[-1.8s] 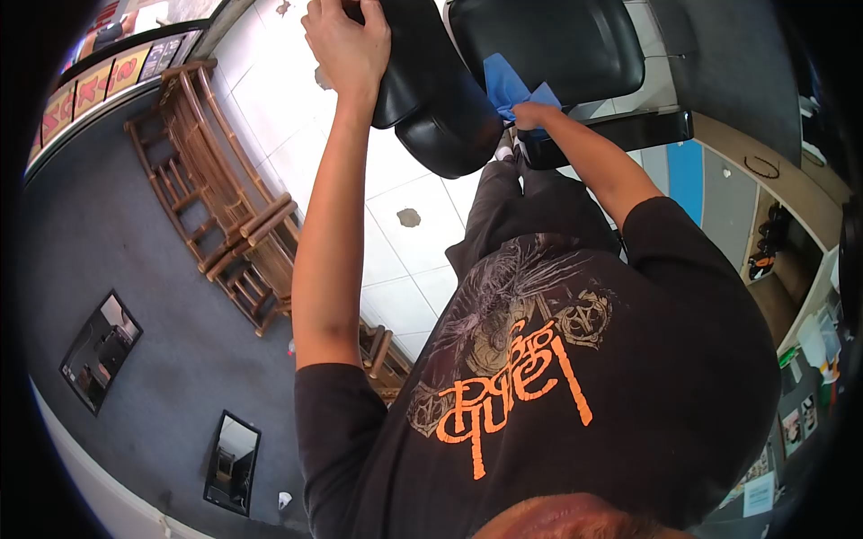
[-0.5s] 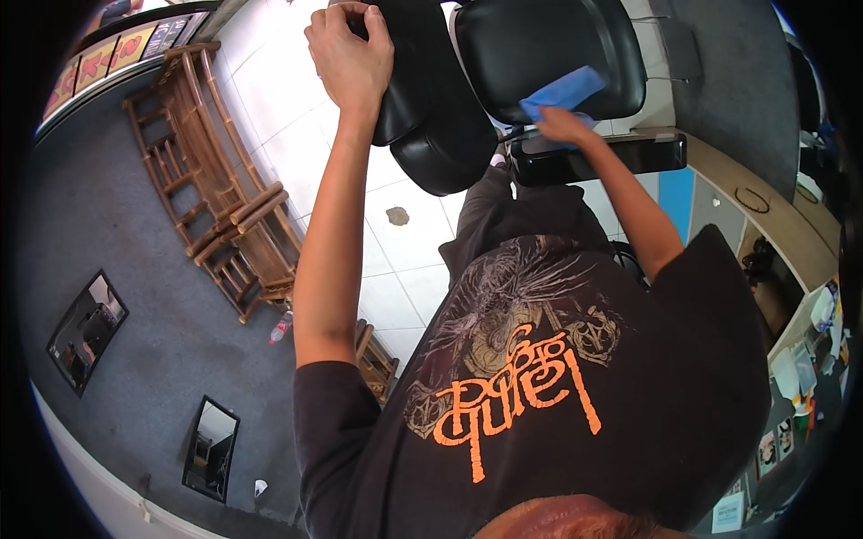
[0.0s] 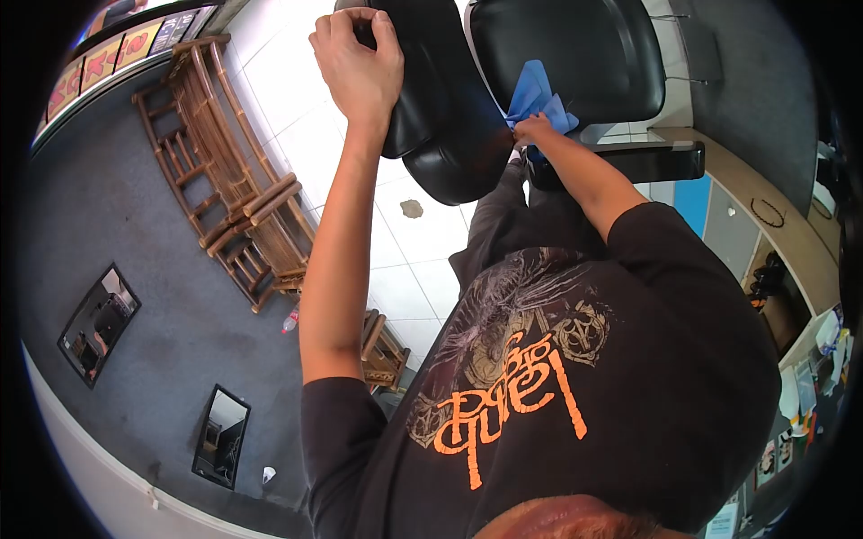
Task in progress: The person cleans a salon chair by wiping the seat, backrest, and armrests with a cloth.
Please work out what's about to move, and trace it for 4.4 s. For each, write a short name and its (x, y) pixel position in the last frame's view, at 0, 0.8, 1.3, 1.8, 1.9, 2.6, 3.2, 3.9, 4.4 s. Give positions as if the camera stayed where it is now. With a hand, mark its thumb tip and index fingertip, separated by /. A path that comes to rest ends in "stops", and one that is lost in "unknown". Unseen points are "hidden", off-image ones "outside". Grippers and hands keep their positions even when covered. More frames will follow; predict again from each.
blue cleaning cloth: (537, 98) (535, 101) (566, 125) (572, 114) (566, 111) (558, 114) (559, 111) (584, 121) (581, 126)
right hand: (516, 145)/(518, 138) (519, 140)/(525, 137) (588, 105)/(586, 111) (539, 142)/(550, 135) (533, 145)/(542, 137) (526, 144)/(537, 139) (546, 131)/(555, 133) (551, 137)/(562, 134) (543, 138)/(553, 136)

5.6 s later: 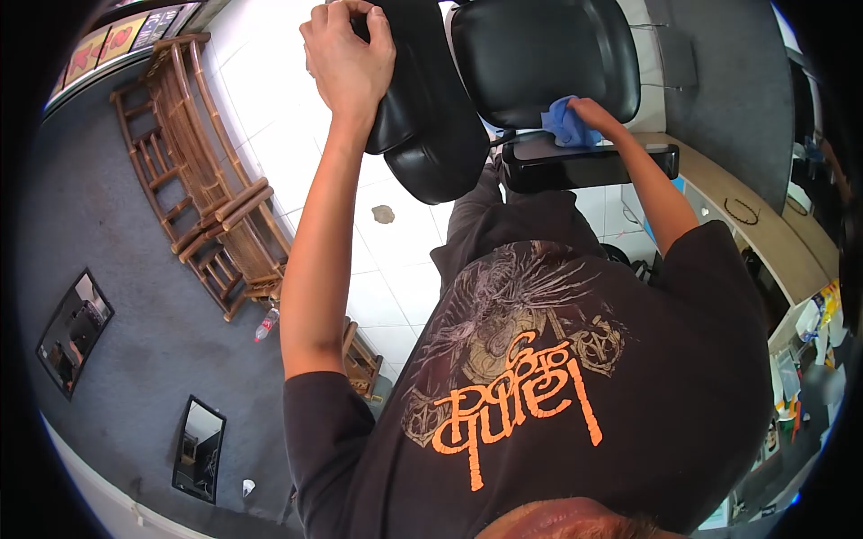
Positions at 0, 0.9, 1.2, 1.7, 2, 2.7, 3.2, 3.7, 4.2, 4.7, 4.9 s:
blue cleaning cloth: (568, 124) (489, 128) (508, 135) (485, 104) (485, 105) (476, 90) (458, 108) (436, 42) (489, 87) (437, 46) (470, 109)
right hand: (568, 102)/(566, 113) (489, 119)/(491, 126) (511, 114)/(503, 131) (477, 96)/(482, 109) (478, 95)/(475, 113) (473, 96)/(470, 106) (480, 131)/(476, 136) (431, 73)/(434, 71) (506, 55)/(485, 62) (430, 72)/(443, 54) (471, 133)/(475, 121)

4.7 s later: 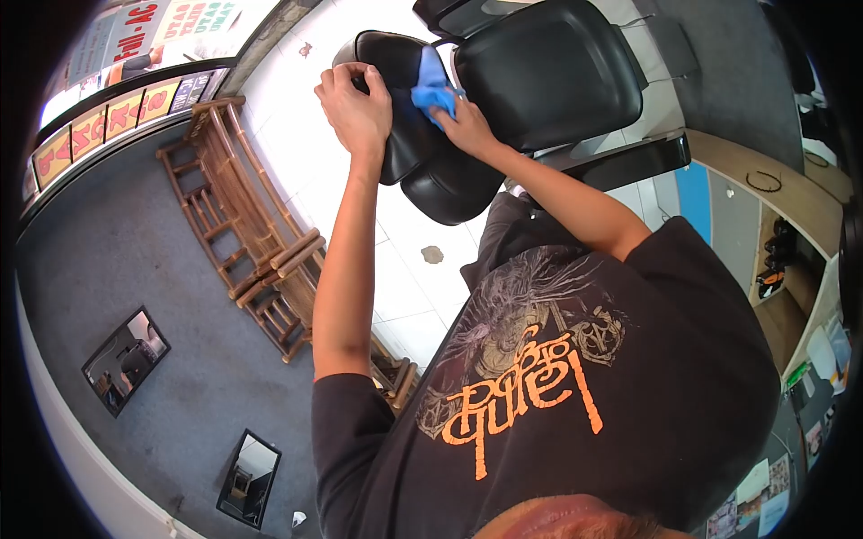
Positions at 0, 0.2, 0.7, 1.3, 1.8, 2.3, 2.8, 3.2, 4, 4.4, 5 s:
blue cleaning cloth: (433, 88) (474, 138) (451, 82) (460, 84) (358, 27) (478, 113) (409, 41) (401, 31) (501, 142) (443, 70) (517, 202)
left hand: (373, 73)/(367, 75) (374, 72)/(368, 74) (361, 68)/(350, 68) (348, 65)/(341, 68) (349, 63)/(340, 66) (349, 63)/(344, 65) stops
right hand: (430, 111)/(441, 94) (477, 159)/(481, 148) (453, 83)/(451, 76) (465, 103)/(465, 95) (363, 49)/(355, 34) (480, 118)/(484, 119) (401, 64)/(400, 47) (408, 39)/(403, 28) (497, 141)/(494, 146) (444, 93)/(444, 92) (529, 193)/(517, 188)

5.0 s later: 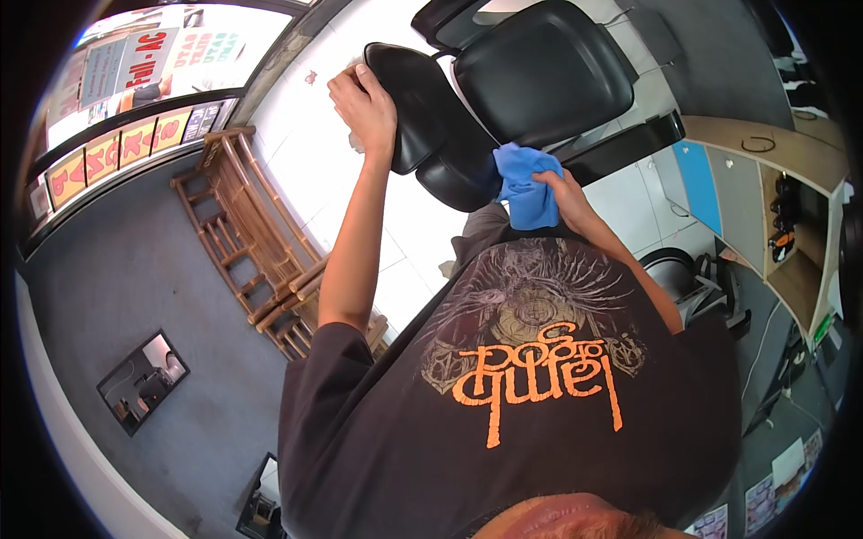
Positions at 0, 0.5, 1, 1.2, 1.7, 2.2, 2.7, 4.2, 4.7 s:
blue cleaning cloth: (526, 185) (468, 147) (448, 171) (439, 177) (427, 185) (427, 175) (422, 191) (462, 156) (516, 229)
left hand: (365, 68)/(362, 70) (366, 72)/(373, 70) (355, 79)/(362, 71) stops
right hand: (536, 174)/(524, 172) (468, 157)/(464, 149) (425, 196)/(424, 168) (423, 198)/(420, 173) (417, 212)/(402, 193) (420, 185)/(430, 160) (418, 203)/(412, 193) (446, 175)/(468, 169) (535, 223)/(531, 212)

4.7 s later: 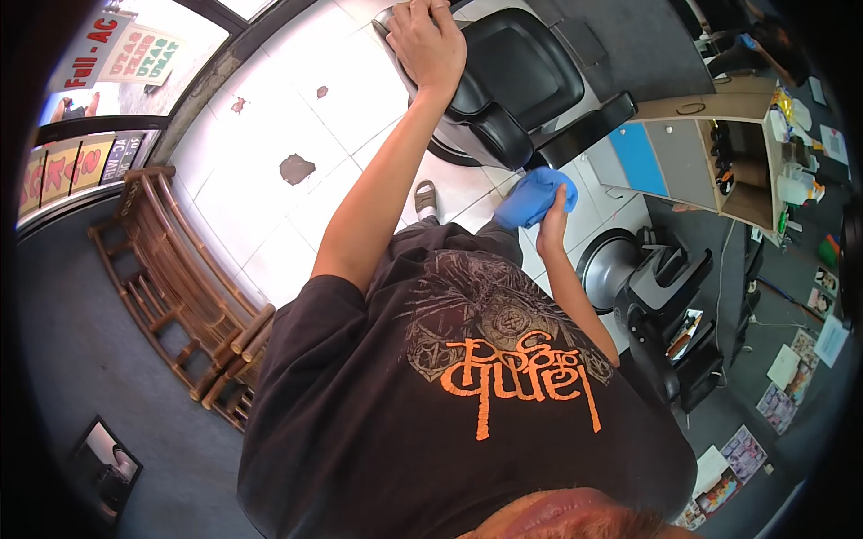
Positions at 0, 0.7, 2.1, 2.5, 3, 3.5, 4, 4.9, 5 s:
blue cleaning cloth: (537, 197) (507, 163) (530, 153) (489, 193) (478, 175) (518, 192) (455, 158) (536, 147) (554, 179)
left hand: (443, 4)/(447, 6) (439, 10)/(447, 12) (453, 4)/(452, 13) (457, 5)/(454, 18) (453, 7)/(452, 11) (435, 99)/(429, 90) (377, 133)/(397, 125) (601, 297)/(623, 281) (591, 306)/(618, 286)
right hand: (561, 183)/(545, 180) (491, 193)/(500, 168) (535, 154)/(525, 153) (500, 182)/(492, 185) (523, 174)/(501, 163) (565, 169)/(518, 162) (537, 178)/(503, 166) (551, 138)/(576, 113) (547, 132)/(566, 109)

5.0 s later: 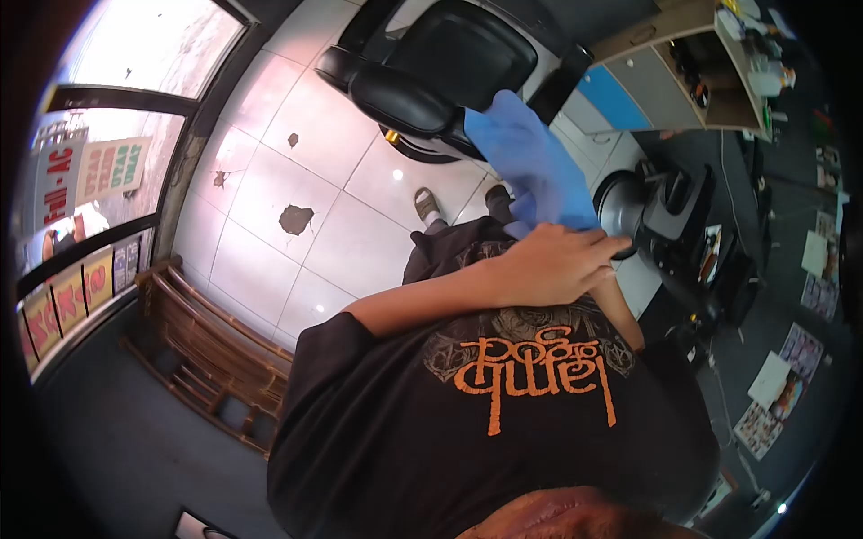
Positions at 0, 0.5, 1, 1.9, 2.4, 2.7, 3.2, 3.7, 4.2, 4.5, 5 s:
blue cleaning cloth: (533, 168) (598, 186) (632, 228) (632, 257) (605, 231) (592, 262) (610, 271) (558, 260) (397, 214) (373, 108) (371, 95)
left hand: (602, 273)/(622, 246) (547, 167)/(562, 166) (594, 191)/(595, 208) (567, 237)/(562, 238) (612, 248)/(598, 235) (592, 246)/(585, 240) (565, 249)/(577, 237) (560, 251)/(557, 228) (371, 218)/(388, 186) (378, 105)/(361, 116) (380, 96)/(346, 101)
right hand: (511, 126)/(522, 97) (574, 157)/(574, 117) (670, 209)/(658, 196) (687, 233)/(675, 237) (605, 284)/(606, 249) (619, 282)/(610, 266) (635, 258)/(617, 251) (580, 233)/(569, 212) (500, 134)/(495, 117) (455, 98)/(449, 91) (453, 104)/(445, 85)

